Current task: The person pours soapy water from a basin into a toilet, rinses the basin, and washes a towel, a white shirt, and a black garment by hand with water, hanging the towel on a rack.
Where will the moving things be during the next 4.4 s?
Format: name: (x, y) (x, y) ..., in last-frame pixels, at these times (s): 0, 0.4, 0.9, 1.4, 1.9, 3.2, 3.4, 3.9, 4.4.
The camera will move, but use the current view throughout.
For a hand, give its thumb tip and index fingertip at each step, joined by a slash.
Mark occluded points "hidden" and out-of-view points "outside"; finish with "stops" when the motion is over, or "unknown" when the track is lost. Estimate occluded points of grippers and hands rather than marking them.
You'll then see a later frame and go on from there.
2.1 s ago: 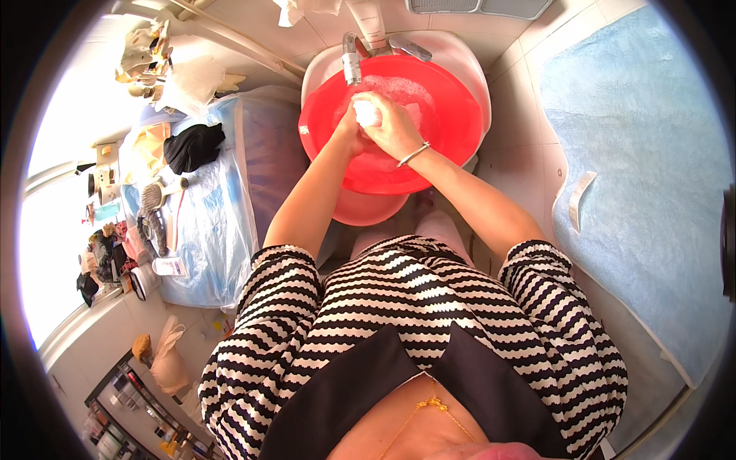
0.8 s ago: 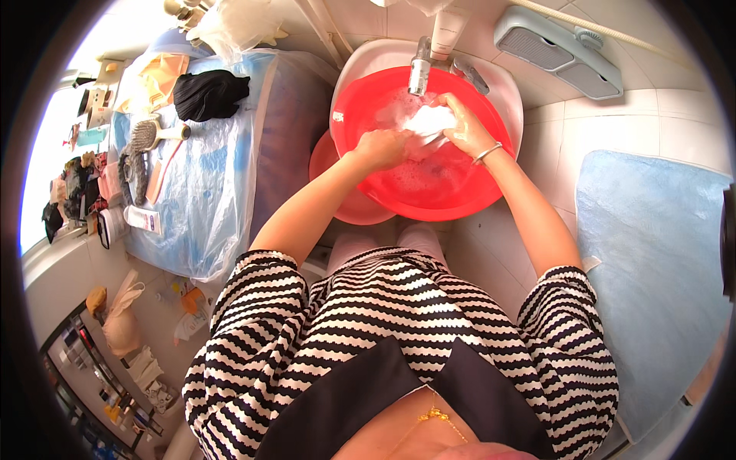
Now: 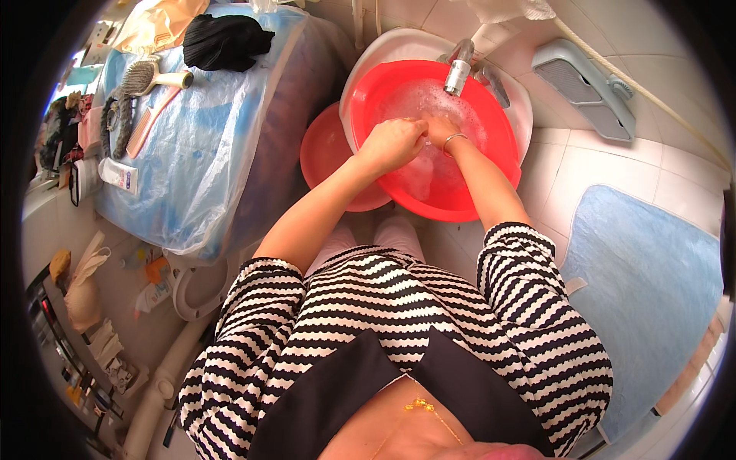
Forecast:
white shirt: (423, 155) (463, 124) (476, 116) (431, 111) (437, 124) (452, 137) (468, 143) (490, 156) (482, 153)
left hand: (419, 138)/(420, 135) (408, 111)/(418, 103) (466, 154)/(458, 93) (426, 99)/(418, 84) (436, 117)/(436, 105) (466, 123)/(462, 119) (483, 140)/(474, 132) (508, 159)/(501, 147) (495, 193)/(507, 192)
right hand: (434, 129)/(424, 119) (503, 126)/(497, 98) (507, 138)/(498, 91) (471, 122)/(458, 115) (470, 117)/(447, 106) (460, 117)/(445, 110) (465, 123)/(448, 117) (496, 122)/(472, 117) (467, 115)/(452, 123)

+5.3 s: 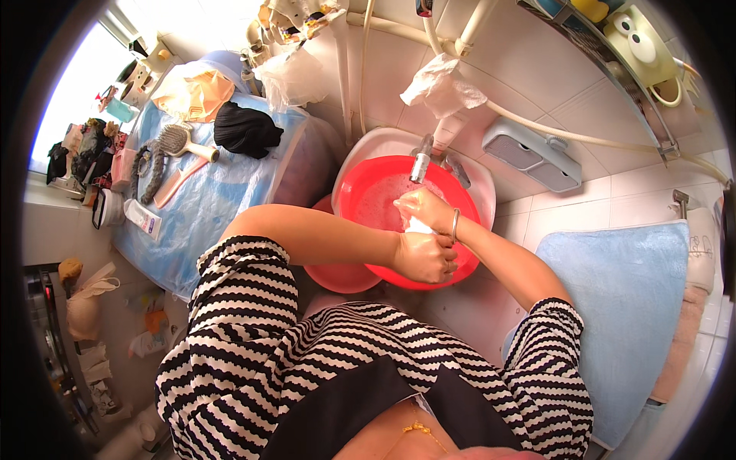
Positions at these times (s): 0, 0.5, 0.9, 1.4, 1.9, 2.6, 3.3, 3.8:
white shirt: (420, 228) (445, 210) (444, 188) (484, 206) (443, 197) (520, 109) (488, 131) (467, 141)
left hand: (433, 273)/(435, 267) (425, 232)/(445, 200) (409, 188)/(404, 170) (470, 239)/(467, 162) (451, 190)/(458, 167) (510, 117)/(532, 76) (492, 121)/(487, 109) (263, 133)/(258, 111)
right hand: (396, 204)/(409, 220) (462, 182)/(447, 174) (468, 198)/(481, 159) (493, 196)/(504, 139) (463, 95)/(460, 75) (517, 149)/(514, 139) (520, 138)/(521, 122) (397, 197)/(390, 186)

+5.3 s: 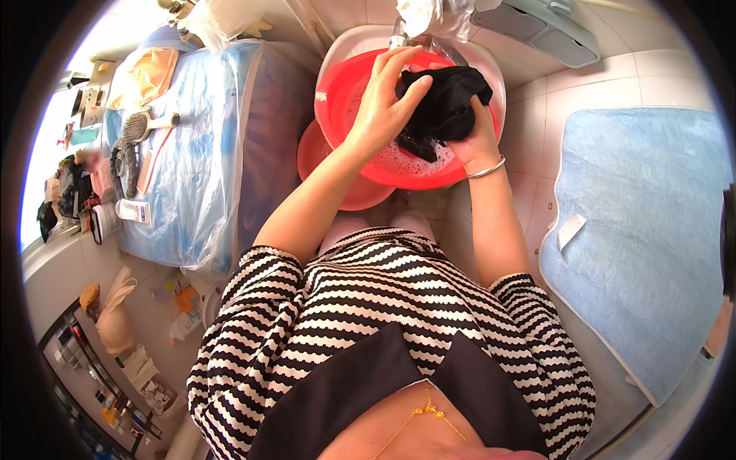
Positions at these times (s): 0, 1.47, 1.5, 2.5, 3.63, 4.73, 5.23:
black garment: (443, 106) (427, 49) (425, 71) (401, 79) (400, 108) (418, 105) (430, 71)
left hand: (432, 83)/(420, 50) outside outside (367, 35)/(377, 32) (395, 89)/(388, 92) (401, 94)/(392, 88) outside
right hand: (465, 82)/(442, 72) (619, 15)/outside (601, 20)/outside (477, 64)/(478, 47) (417, 104)/(422, 96) (421, 91)/(423, 91) (503, 9)/outside

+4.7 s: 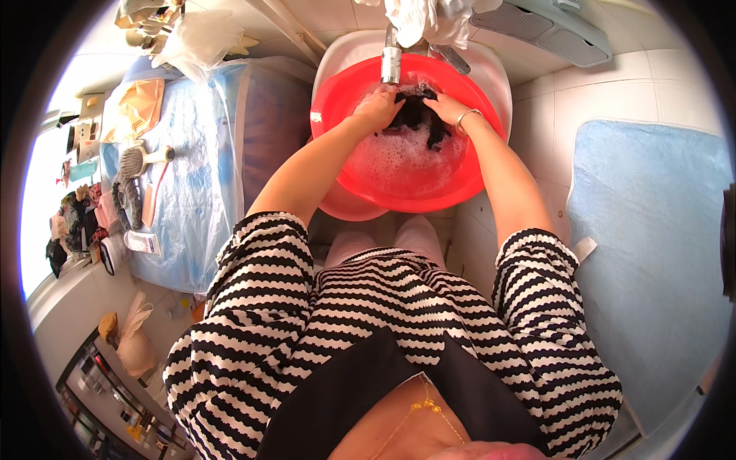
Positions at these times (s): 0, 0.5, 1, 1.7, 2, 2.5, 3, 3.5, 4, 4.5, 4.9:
black garment: (414, 114) (423, 84) (408, 120) (401, 137) (406, 131) (425, 96) (409, 62) (379, 115) (379, 117) (394, 128) (407, 139)
left hand: (395, 103)/(385, 96) outside unknown
right hand: (416, 98)/(418, 96) (496, 16)/(478, 3) unknown

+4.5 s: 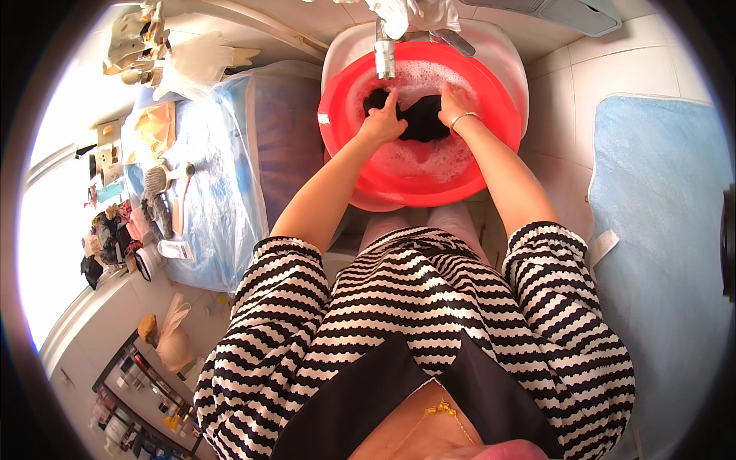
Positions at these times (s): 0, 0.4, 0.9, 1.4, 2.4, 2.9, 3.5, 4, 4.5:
black garment: (416, 116) (431, 126) (411, 98) (412, 96) (402, 114) (430, 91) (421, 111) (412, 95) (392, 63)
left hand: (404, 120)/(393, 92) (417, 119)/(415, 107) (396, 80)/(411, 73) (393, 78)/(422, 76) (405, 131)/(402, 99) (424, 106)/(413, 80) (416, 130)/(408, 112) (376, 108)/(381, 93) (417, 122)/(387, 58)
right hand: (448, 107)/(450, 92) (445, 112)/(442, 100) (424, 105)/(428, 63) (391, 121)/(398, 84) (439, 114)/(429, 95) (452, 99)/(416, 56) (438, 107)/(417, 95) (438, 97)/(412, 62) (385, 71)/(330, 10)

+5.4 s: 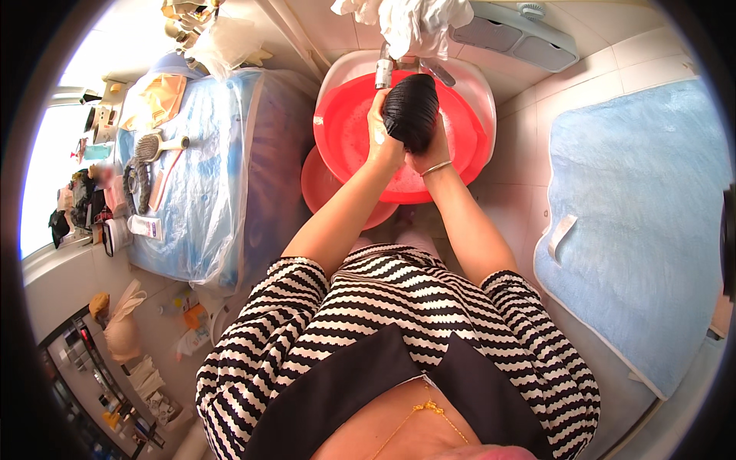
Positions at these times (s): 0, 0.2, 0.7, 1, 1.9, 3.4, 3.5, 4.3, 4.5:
black garment: (411, 112) (406, 116) (405, 119) (393, 123) (419, 124) (405, 125) (409, 127) (395, 129) (383, 140)
left hand: (410, 102)/(406, 90) (398, 104)/(398, 94) (362, 107)/(381, 112) (370, 91)/(367, 96) (427, 121)/(416, 111) (443, 176)/(444, 169) (443, 176)/(444, 169) (372, 130)/(380, 114) (343, 125)/(360, 110)
right hand: (436, 105)/(410, 94) (434, 110)/(411, 100) (429, 100)/(428, 97) (422, 109)/(415, 107) (411, 104)/(393, 105) (374, 112)/(391, 121) (376, 111)/(392, 120) (449, 91)/(445, 68) (422, 136)/(440, 99)

